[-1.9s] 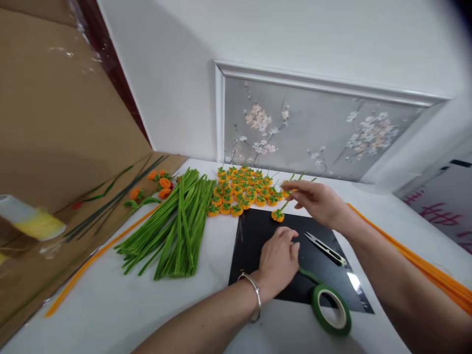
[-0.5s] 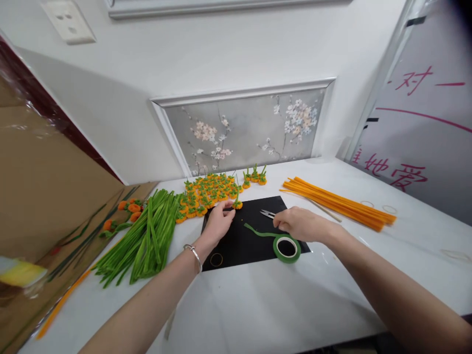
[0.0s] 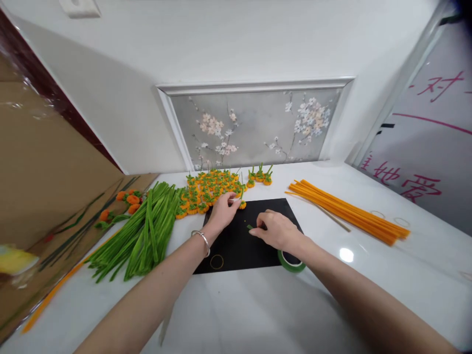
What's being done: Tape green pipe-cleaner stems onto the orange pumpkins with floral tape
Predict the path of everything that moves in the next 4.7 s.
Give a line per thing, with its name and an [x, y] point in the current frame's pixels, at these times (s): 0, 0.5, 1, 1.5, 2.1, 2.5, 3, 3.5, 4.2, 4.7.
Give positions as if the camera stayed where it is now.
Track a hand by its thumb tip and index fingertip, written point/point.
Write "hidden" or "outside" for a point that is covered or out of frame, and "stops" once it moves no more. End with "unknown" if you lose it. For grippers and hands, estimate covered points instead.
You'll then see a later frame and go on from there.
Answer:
orange pipe-cleaner pumpkin with green stem: [242, 203] [246, 205] [253, 221] [253, 220] [252, 221] [252, 220] [258, 223] [257, 223] [256, 227] [255, 230]
left hand: [241, 201]/[239, 196] [246, 201]/[247, 206] [253, 217]/[257, 214] [255, 222]/[255, 212] [258, 224]/[256, 219] [258, 224]/[255, 218] [258, 224]/[256, 217] [258, 223]/[255, 216] [255, 219]/[256, 221] [256, 224]/[255, 227]
right hand: [253, 230]/[259, 231] [266, 204]/[268, 207] [261, 209]/[260, 213] [262, 213]/[258, 219] [258, 220]/[256, 222] [256, 219]/[255, 221] [256, 217]/[256, 222] [256, 216]/[258, 222] [258, 217]/[260, 223] [258, 221]/[260, 228]

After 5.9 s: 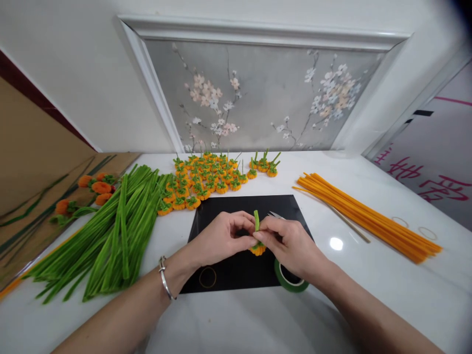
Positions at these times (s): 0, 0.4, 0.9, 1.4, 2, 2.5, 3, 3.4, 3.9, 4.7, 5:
orange pipe-cleaner pumpkin with green stem: [257, 246] [256, 243] [258, 228] [256, 222] [259, 215] [262, 217] [260, 216] [257, 220] [260, 228] stops
left hand: [260, 242]/[265, 243] [256, 237]/[260, 240] [254, 229]/[265, 232] [251, 222]/[261, 222] [253, 227]/[266, 218] [252, 235]/[259, 204] [241, 208]/[240, 187] [262, 230]/[262, 218] [256, 217]/[266, 218] [261, 233]/[267, 224] [256, 228]/[264, 222]
right hand: [258, 233]/[265, 245] [265, 235]/[264, 243] [265, 230]/[255, 237] [263, 228]/[253, 225] [262, 222]/[252, 220] [258, 219]/[253, 220] [265, 219]/[261, 221] [265, 222]/[263, 229] [267, 225]/[262, 229] [268, 227]/[265, 227] [263, 224]/[260, 227]

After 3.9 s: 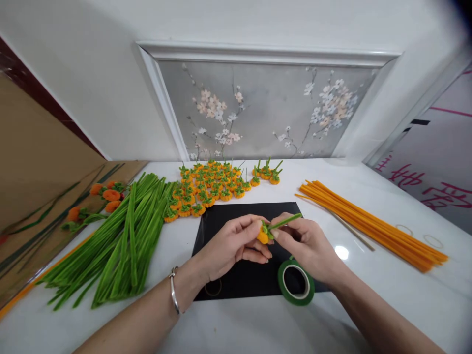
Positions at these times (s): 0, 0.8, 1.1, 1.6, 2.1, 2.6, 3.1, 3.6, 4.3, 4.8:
left hand: [262, 223]/[272, 224] [267, 239]/[272, 230] [262, 235]/[270, 228] [255, 213]/[266, 218] [267, 237]/[267, 224] [266, 230]/[267, 226] [263, 237]/[265, 227] [263, 225]/[264, 226] [254, 213]/[265, 226] [264, 239]/[262, 236]

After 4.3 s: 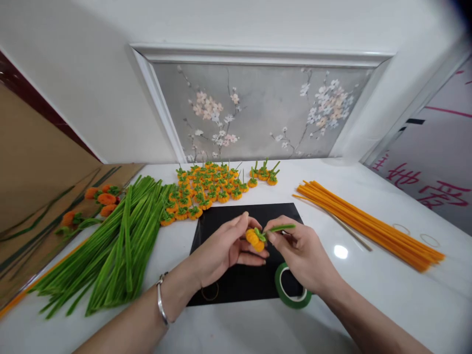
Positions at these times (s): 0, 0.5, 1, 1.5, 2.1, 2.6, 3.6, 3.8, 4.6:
orange pipe-cleaner pumpkin with green stem: [257, 239] [257, 237] [254, 253] [253, 258] [236, 241] [226, 241] [241, 249] [243, 247] [252, 263]
roll of green floral tape: [293, 284] [293, 284] [293, 284] [293, 284] [289, 290] [303, 274] stops
left hand: [250, 216]/[262, 230] [261, 242]/[259, 239] [259, 234]/[258, 238] [261, 252]/[261, 245] [247, 232]/[239, 238] [237, 233]/[233, 238] [251, 237]/[254, 242] [253, 234]/[255, 216] [262, 253]/[267, 231]
right hand: [270, 233]/[264, 236] [267, 229]/[266, 232] [265, 238]/[259, 245] [263, 243]/[262, 250] [292, 271]/[299, 271] [304, 255]/[301, 260] [257, 243]/[263, 264] [259, 240]/[265, 261] [265, 233]/[276, 251]

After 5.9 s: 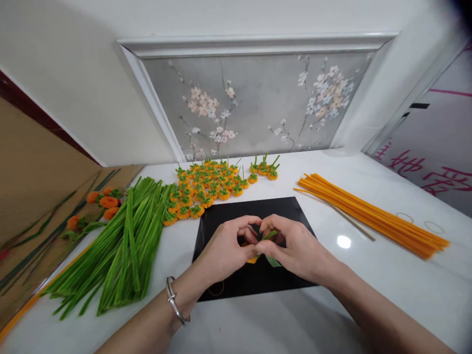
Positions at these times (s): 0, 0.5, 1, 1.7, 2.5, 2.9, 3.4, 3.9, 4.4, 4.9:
orange pipe-cleaner pumpkin with green stem: [253, 256] [256, 250] [255, 241] [261, 240] [247, 260] [250, 259] [246, 246] [257, 235] [250, 255] [253, 258]
left hand: [262, 248]/[265, 226] [264, 244]/[265, 231] [259, 238]/[265, 225] [253, 244]/[256, 260] [258, 235]/[266, 255] [259, 253]/[257, 258] [254, 237]/[251, 246] [249, 234]/[258, 244] [262, 239]/[269, 243] [258, 242]/[269, 253]
right hand: [259, 245]/[262, 240] [266, 243]/[267, 254] [266, 231]/[268, 245] [264, 243]/[269, 253] [264, 240]/[261, 254] [262, 238]/[272, 250] [261, 238]/[264, 250] [260, 238]/[265, 249] [267, 238]/[270, 252] [269, 241]/[278, 254]

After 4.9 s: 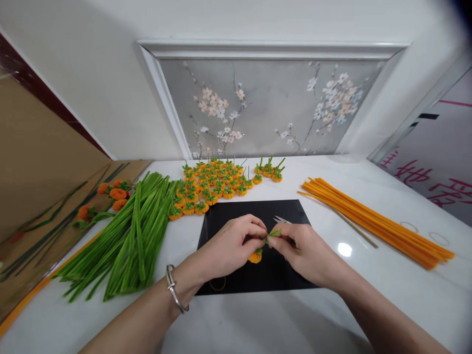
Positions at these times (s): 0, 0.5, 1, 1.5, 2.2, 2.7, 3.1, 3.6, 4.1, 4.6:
orange pipe-cleaner pumpkin with green stem: [256, 255] [261, 254] [263, 251] [262, 252] [255, 253] [255, 241] [253, 260] [250, 247] [256, 247] [256, 255]
left hand: [262, 240]/[272, 250] [269, 239]/[269, 253] [269, 234]/[277, 244] [263, 236]/[269, 252] [267, 247]/[264, 248] [269, 236]/[270, 235] [267, 248]/[270, 259] [265, 244]/[260, 249] [275, 246]/[267, 251] [268, 247]/[264, 252]
right hand: [272, 239]/[281, 252] [275, 237]/[282, 250] [280, 235]/[286, 248] [274, 228]/[285, 245] [268, 242]/[269, 245] [274, 231]/[269, 240] [270, 239]/[265, 251] [269, 234]/[272, 246] [273, 231]/[275, 245] [270, 233]/[277, 246]

